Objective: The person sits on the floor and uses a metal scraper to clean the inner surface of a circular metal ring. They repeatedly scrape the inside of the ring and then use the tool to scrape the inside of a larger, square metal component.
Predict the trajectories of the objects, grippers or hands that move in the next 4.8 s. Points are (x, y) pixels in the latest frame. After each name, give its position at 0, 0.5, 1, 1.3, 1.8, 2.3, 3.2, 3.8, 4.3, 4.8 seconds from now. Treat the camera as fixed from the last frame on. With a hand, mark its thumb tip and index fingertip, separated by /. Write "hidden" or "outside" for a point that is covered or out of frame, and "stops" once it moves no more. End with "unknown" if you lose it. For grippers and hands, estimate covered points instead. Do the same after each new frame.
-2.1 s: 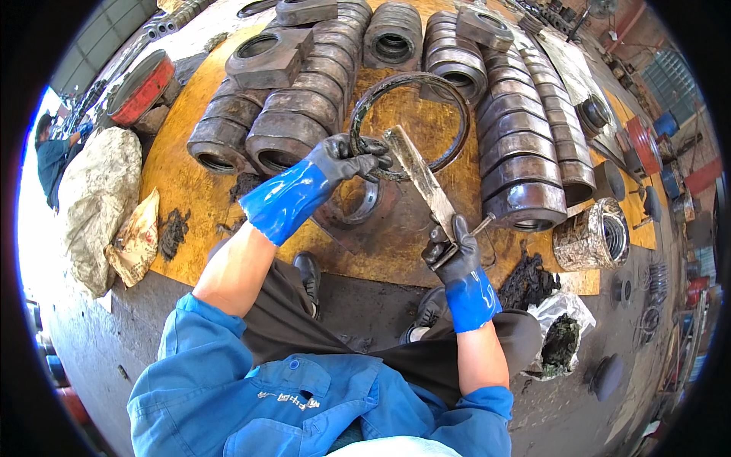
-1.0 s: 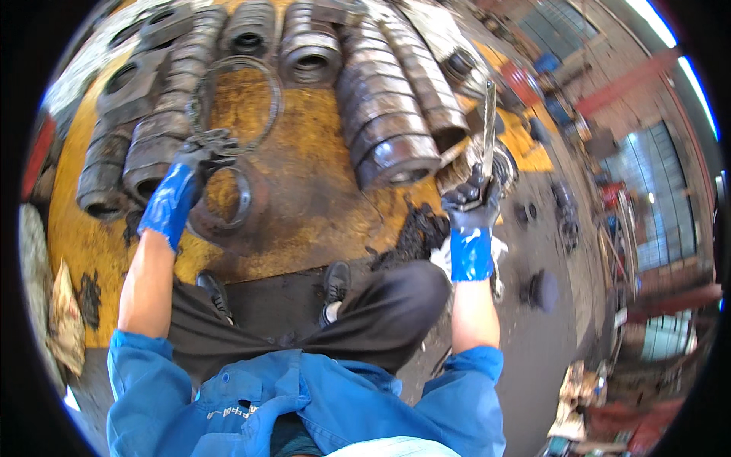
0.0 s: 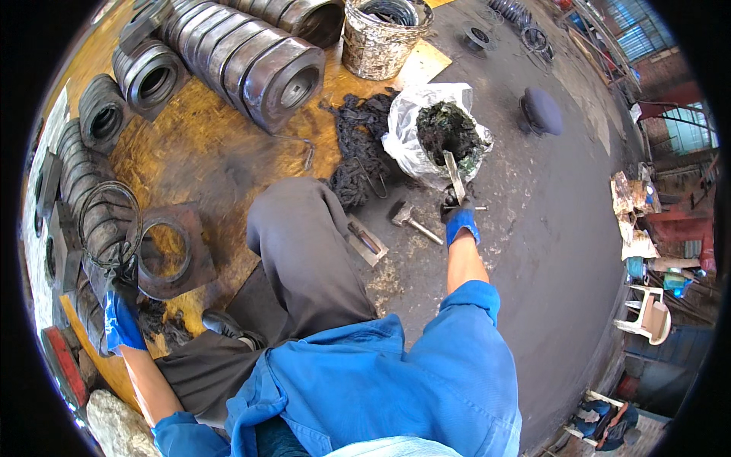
thin dark metal ring: (110, 224) (112, 215) (119, 209) (110, 229) (106, 218) (89, 219) (130, 219) (116, 218) (114, 215) (107, 177)
flat metal scraper with long bolt: (455, 178) (466, 205) (487, 183) (457, 175) (460, 196) (487, 197) (125, 177) (128, 205) (128, 191) (123, 194)
left hand: (123, 271)/(121, 258) (125, 267)/(121, 250) (130, 263)/(126, 244) (123, 279)/(117, 259) (123, 270)/(116, 247) (102, 264)/(103, 242) (136, 259)/(133, 249) (125, 254)/(122, 242) (127, 254)/(120, 239) (120, 253)/(108, 238)
right hand: (467, 193)/(457, 190) (481, 224)/(467, 223) (488, 197)/(486, 195) (460, 208)/(461, 197) (467, 225)/(466, 222) (482, 177)/(480, 176) (143, 186)/(143, 181) (152, 208)/(154, 206) (152, 195)/(150, 194) (145, 198)/(144, 196)

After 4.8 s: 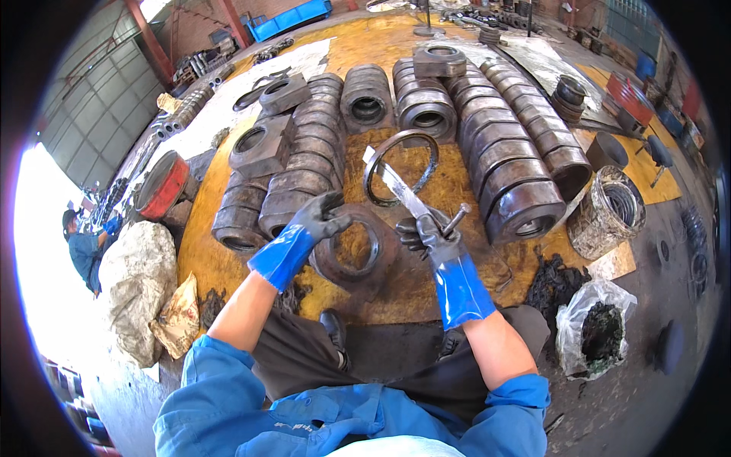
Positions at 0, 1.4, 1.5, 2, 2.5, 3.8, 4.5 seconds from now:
thin dark metal ring: (401, 168) (350, 229) (350, 230) (357, 212) (352, 191) (313, 138) (312, 139)
flat metal scraper with long bolt: (402, 192) (373, 227) (372, 226) (416, 211) (415, 217) (379, 205) (487, 177)
left hand: (349, 218)/(343, 196) (345, 225)/(340, 231) (346, 225)/(341, 232) (343, 216)/(342, 220) (337, 204)/(336, 209) (303, 175)/(307, 165) (308, 173)/(312, 165)
right hand: (422, 215)/(412, 210) (415, 251)/(398, 237) (414, 250)/(397, 236) (433, 234)/(434, 216) (428, 233)/(424, 231) (398, 228)/(390, 229) (509, 210)/(496, 204)

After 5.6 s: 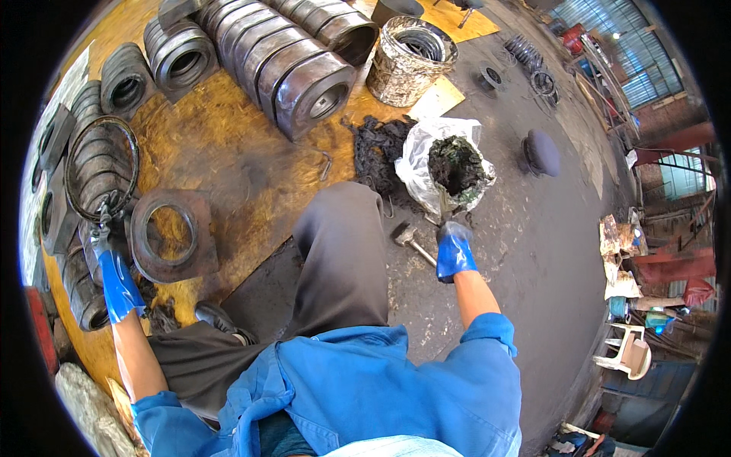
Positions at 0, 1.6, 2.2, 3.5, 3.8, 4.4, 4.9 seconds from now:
thin dark metal ring: (102, 168) (107, 180) (113, 176) (115, 180) (122, 174) (112, 183) (113, 186)
flat metal scraper with long bolt: (444, 210) (458, 194) (468, 197) (473, 180) (468, 194) (461, 216) (466, 208)
left hand: (107, 214)/(108, 199) (110, 228)/(109, 211) (115, 239)/(112, 213) (111, 226)/(112, 215) (117, 231)/(117, 207) (112, 224)/(115, 209) (111, 239)/(112, 215)
right hand: (446, 230)/(449, 231) (468, 197)/(467, 204) (485, 205)/(486, 203) (474, 181)/(469, 185) (484, 201)/(477, 202) (486, 237)/(479, 236) (470, 215)/(473, 214)

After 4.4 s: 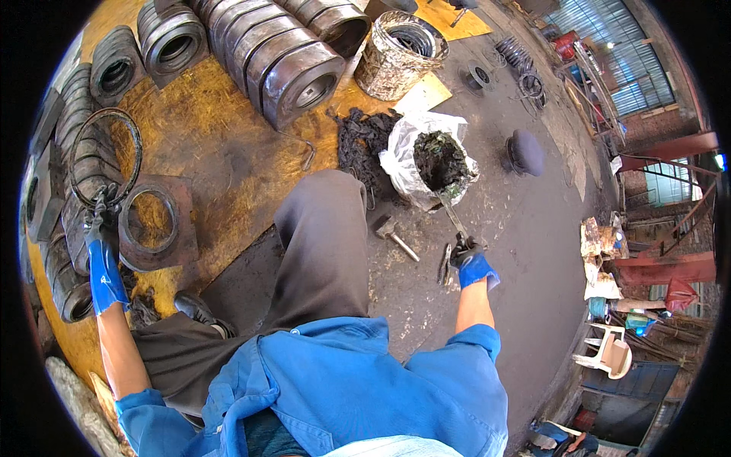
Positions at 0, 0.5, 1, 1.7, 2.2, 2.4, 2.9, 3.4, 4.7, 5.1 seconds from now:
thin dark metal ring: (105, 159) (106, 161) (110, 155) (106, 147) (94, 136) (106, 140) (150, 172) (143, 173) (136, 171) (126, 193)
flat metal scraper with long bolt: (452, 217) (457, 210) (461, 233) (431, 225) (448, 118) (337, 21) (147, 125) (121, 167) (141, 174) (138, 176)
left hand: (102, 201)/(106, 186) (100, 215)/(102, 191) (104, 227)/(105, 191) (103, 195)/(108, 178) (96, 183)/(101, 169) (103, 190)/(107, 178) (138, 209)/(136, 204) (133, 203)/(133, 201) (124, 196)/(122, 197) (113, 208)/(110, 211)
right hand: (476, 240)/(469, 238) (461, 217)/(464, 216) (468, 254)/(467, 249) (434, 219)/(425, 213) (447, 135)/(436, 128) (346, 35)/(327, 45) (168, 138)/(173, 151) (154, 169)/(156, 170) (167, 192)/(161, 181) (187, 181)/(160, 170)

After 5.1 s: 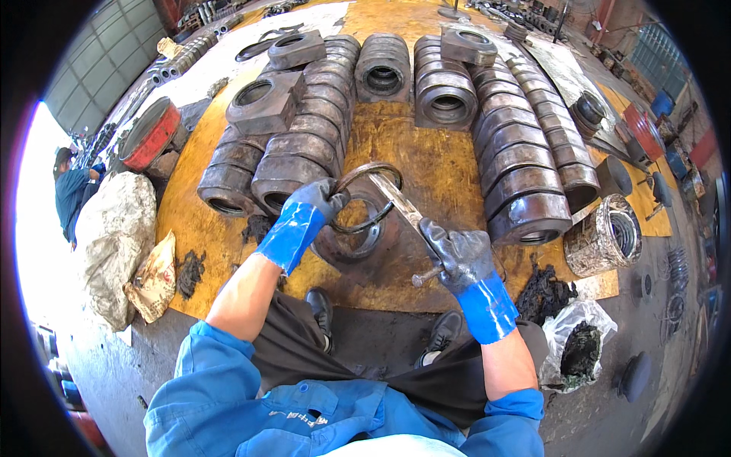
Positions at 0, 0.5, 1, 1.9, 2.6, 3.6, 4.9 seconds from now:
thin dark metal ring: (365, 198) (368, 198) (370, 157) (336, 110) (363, 127) (367, 159) (358, 127)
flat metal scraper with long bolt: (402, 206) (414, 202) (436, 192) (387, 196) (413, 192) (434, 169) (403, 201)
left hand: (347, 198)/(336, 194) (349, 200)/(339, 197) (347, 174)/(350, 179) (321, 154)/(328, 144) (336, 167)/(341, 158) (340, 188)/(345, 186) (336, 169)/(339, 162)
right hand: (439, 247)/(429, 223) (440, 244)/(440, 218) (454, 219)/(447, 214) (417, 223)/(414, 223) (448, 208)/(435, 206) (450, 207)/(451, 189) (422, 226)/(418, 229)

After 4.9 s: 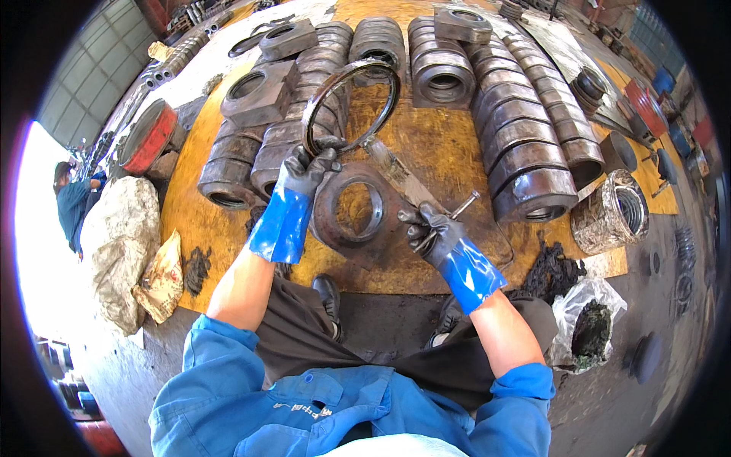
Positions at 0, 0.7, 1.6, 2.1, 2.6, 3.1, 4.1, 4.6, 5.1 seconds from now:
thin dark metal ring: (352, 109) (362, 125) (306, 84) (308, 81) (332, 86) (373, 129) (389, 154) (401, 164) (382, 138)
flat metal scraper with long bolt: (403, 181) (440, 145) (394, 160) (398, 156) (428, 143) (454, 147) (473, 152) (460, 155) (471, 148)
left hand: (332, 152)/(336, 145) (335, 164)/(342, 157) (311, 131)/(312, 120) (312, 131)/(312, 119) (323, 138)/(332, 127) (344, 173)/(354, 165) (355, 184)/(363, 180) (367, 190)/(372, 186) (358, 169)/(364, 162)
right hand: (424, 206)/(420, 208) (457, 180)/(452, 164) (438, 199)/(432, 197) (442, 193)/(430, 190) (471, 190)/(457, 178) (499, 184)/(479, 179) (513, 193)/(490, 187) (490, 188)/(465, 184) (505, 186)/(483, 179)

